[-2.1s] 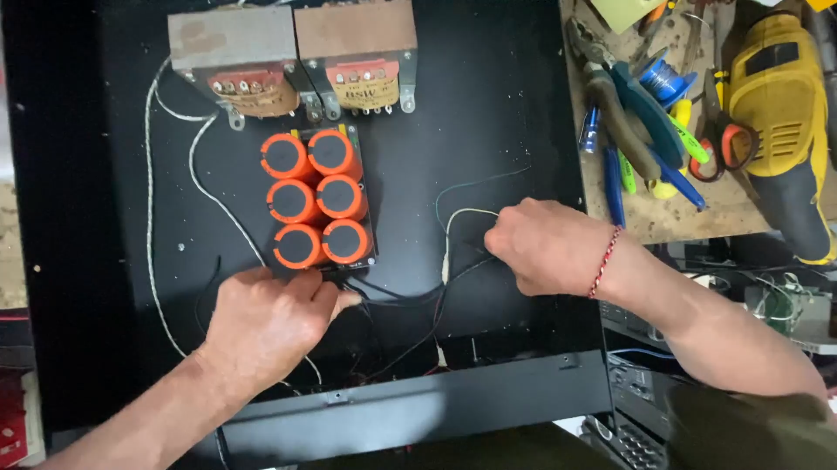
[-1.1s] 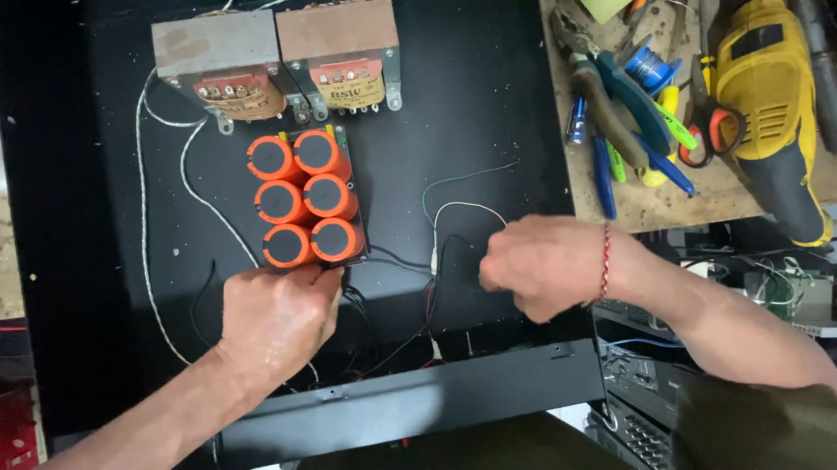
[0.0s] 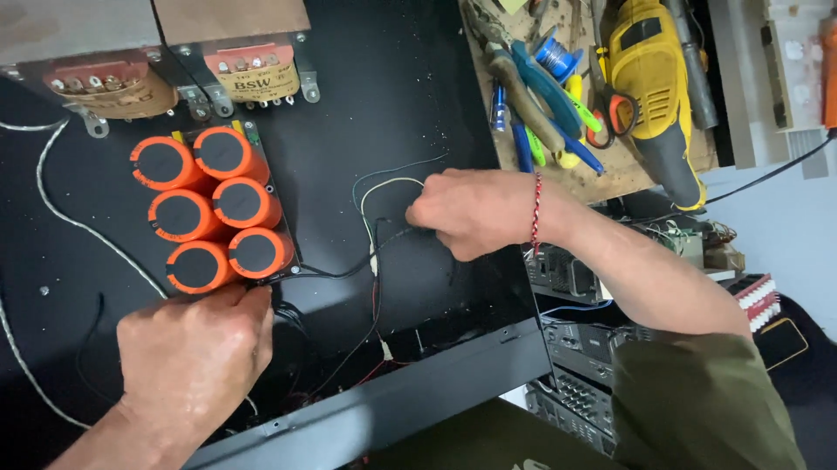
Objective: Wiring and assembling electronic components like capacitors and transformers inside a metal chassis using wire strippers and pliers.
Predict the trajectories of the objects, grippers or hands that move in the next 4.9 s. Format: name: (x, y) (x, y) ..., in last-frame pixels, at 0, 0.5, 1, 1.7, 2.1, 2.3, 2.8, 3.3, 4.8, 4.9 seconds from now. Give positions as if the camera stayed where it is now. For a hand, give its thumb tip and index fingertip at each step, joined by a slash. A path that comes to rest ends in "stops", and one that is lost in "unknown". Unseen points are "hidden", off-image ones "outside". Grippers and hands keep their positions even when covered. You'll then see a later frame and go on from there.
black wire: (351, 272) (351, 267) (345, 265) (347, 267) (356, 266) (352, 266) (292, 276) (297, 281) (155, 362) (119, 376)
left hand: (245, 296)/(242, 327) (248, 300)/(241, 332) (199, 328)/(247, 292) (210, 299)/(250, 320) (216, 283)/(253, 312) (219, 289)/(256, 308) (225, 296)/(255, 298) (236, 295)/(261, 293) outside/(45, 438) outside
right hand: (452, 225)/(454, 228) (430, 226)/(455, 225) (426, 230)/(459, 230) (431, 231)/(463, 231) (440, 235)/(462, 234) (443, 229)/(453, 230) (328, 259)/(341, 259) (297, 277)/(333, 262) (290, 282)/(310, 251) (292, 280)/(306, 248)

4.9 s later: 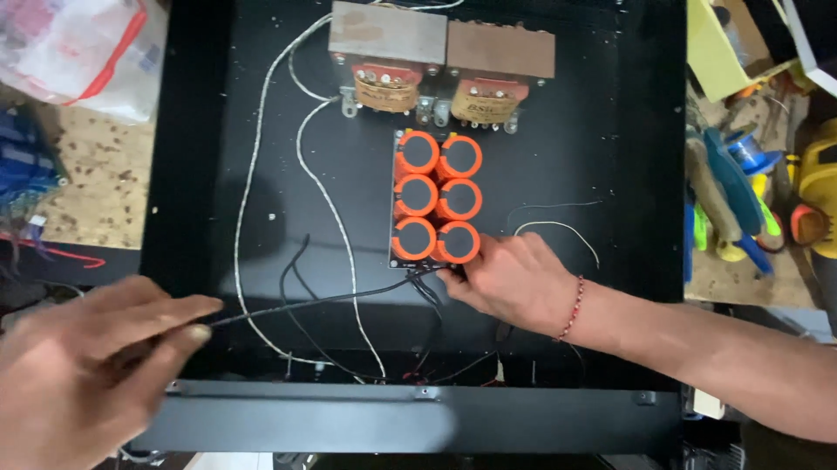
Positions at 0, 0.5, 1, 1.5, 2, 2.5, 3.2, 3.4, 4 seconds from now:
black wire: (314, 302) (323, 278) (277, 309) (260, 321) (316, 303) (343, 310) (324, 317) (318, 277) (317, 283)
left hand: (200, 329)/(222, 310) (185, 288)/(208, 287) (111, 369)/(93, 415) (52, 328)/(74, 256) (180, 260)/(196, 249) (201, 264)/(214, 263) (181, 281)/(179, 287) (164, 248)/(160, 281) (144, 241)/(157, 272)
right hand: (443, 275)/(463, 252) (447, 276)/(485, 268) (446, 276)/(477, 264) stops

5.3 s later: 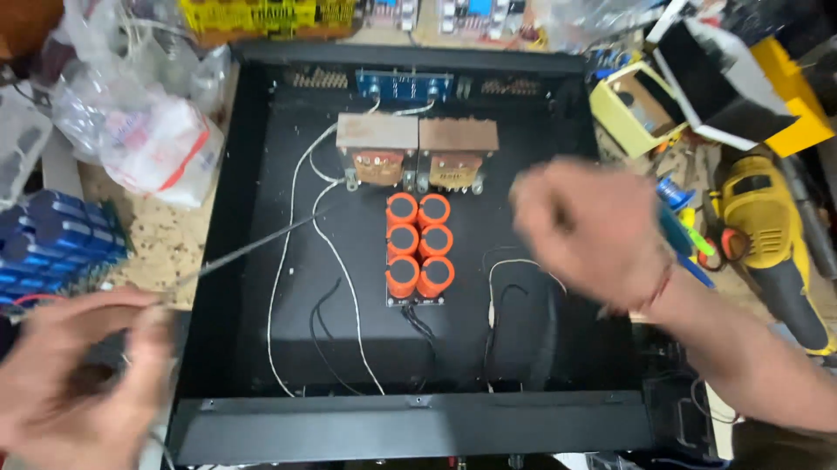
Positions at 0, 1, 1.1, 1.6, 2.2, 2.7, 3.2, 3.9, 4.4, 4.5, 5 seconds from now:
black wire: (268, 238) (445, 66) (447, 71) (336, 246) (420, 193) (427, 191) (387, 201) (353, 209) (392, 210) (436, 242) (465, 227)
green-handled wire cutters: (693, 235) (693, 235) (693, 235) (693, 235) (693, 235) (693, 235) (693, 235) (670, 219) (738, 163) (757, 172) (468, 273)
left hand: (160, 309)/(155, 308) (332, 219)/(334, 233) (325, 220)/(327, 235) (168, 278)/(168, 276) (254, 268)/(252, 289) (298, 263)/(303, 276) (245, 239)/(260, 250) (252, 260)/(270, 256) (348, 233)/(344, 238) (383, 237)/(383, 243) (401, 249)/(410, 272)
right hand: (536, 197)/(555, 235) outside outside (587, 222)/(635, 234) (613, 174)/(596, 176) (581, 200)/(587, 214) (736, 211)/(743, 254) (664, 240)/(677, 234) (739, 211)/(743, 210) (771, 174)/(741, 208) (462, 290)/(492, 312)

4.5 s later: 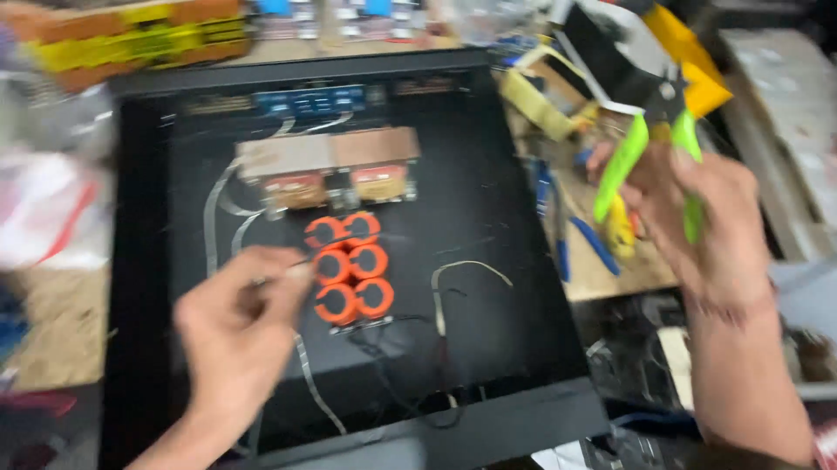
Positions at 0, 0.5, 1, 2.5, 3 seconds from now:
black wire: (360, 268) (387, 244) (379, 250) (397, 241) (399, 242)
green-handled wire cutters: (654, 150) (390, 303) (378, 306) (366, 303) (374, 300)
left hand: (300, 273)/(301, 279) (315, 287)/(325, 312) (306, 284)/(315, 305) (314, 287)/(331, 311) (326, 288)/(340, 306)
right hand: (662, 154)/(642, 189) (382, 322)/(422, 336) (368, 321)/(389, 340) (362, 318)/(381, 317) (369, 309)/(396, 314)

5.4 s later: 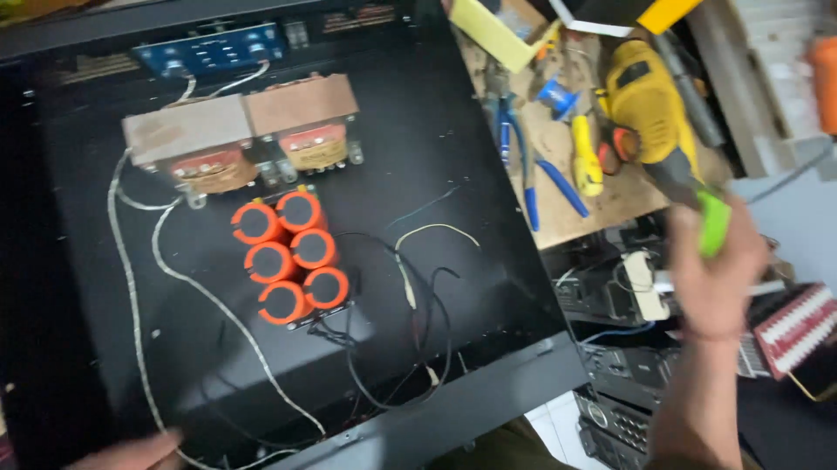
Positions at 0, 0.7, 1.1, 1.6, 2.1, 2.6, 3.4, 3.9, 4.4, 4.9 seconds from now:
black wire: (438, 366) (312, 258) (277, 223) (330, 188) (260, 160) (358, 255) (325, 301) (378, 366) (371, 363) (339, 378)
green-handled wire cutters: (709, 215) (525, 143) stops
right hand: (682, 212)/(682, 212) (516, 210)/(503, 161) (367, 247)/(342, 247) (435, 163)/(404, 164) (340, 246)/(349, 276) (345, 333)/(335, 324) (409, 310)/(372, 282) (424, 295)/(437, 319) (437, 302)/(443, 326) (463, 302)/(433, 290)

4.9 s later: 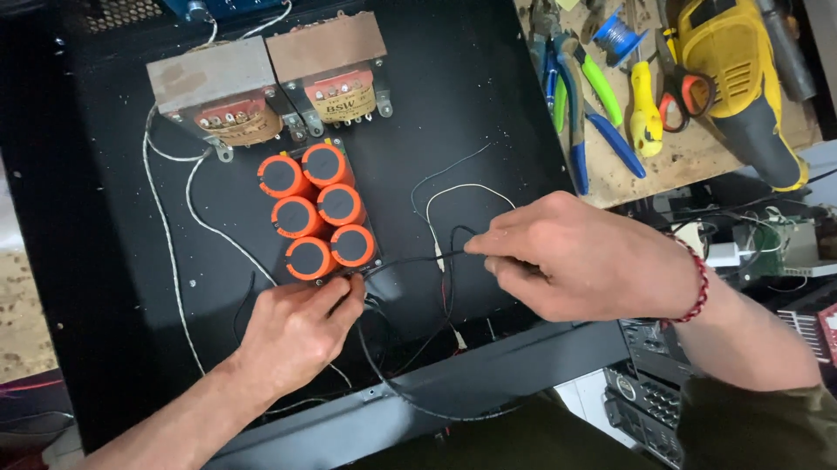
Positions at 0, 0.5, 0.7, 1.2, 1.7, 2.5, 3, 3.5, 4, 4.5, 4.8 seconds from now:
black wire: (364, 333) (362, 327) (358, 340) (347, 343) (347, 356) (349, 357) (354, 358) (343, 392) (221, 320) (268, 335) (274, 347)
left hand: (343, 283)/(356, 282) (332, 277)/(346, 290) (325, 281)/(347, 285) (324, 282)/(348, 274) (332, 286)/(348, 275) (340, 290)/(347, 294) (342, 293)/(349, 291) (309, 337)/(318, 327) (103, 349)/(114, 321) (169, 375)/(172, 366) (180, 377)/(187, 387)
right hand: (494, 261)/(461, 248) (485, 265)/(459, 253) (512, 245)/(484, 238) (522, 231)/(523, 237) (498, 229)/(511, 232) (392, 287)/(374, 278) (391, 278)/(375, 264) (368, 276)/(415, 270) (387, 274)/(375, 269) (388, 270)/(375, 265) (391, 265)/(385, 263)

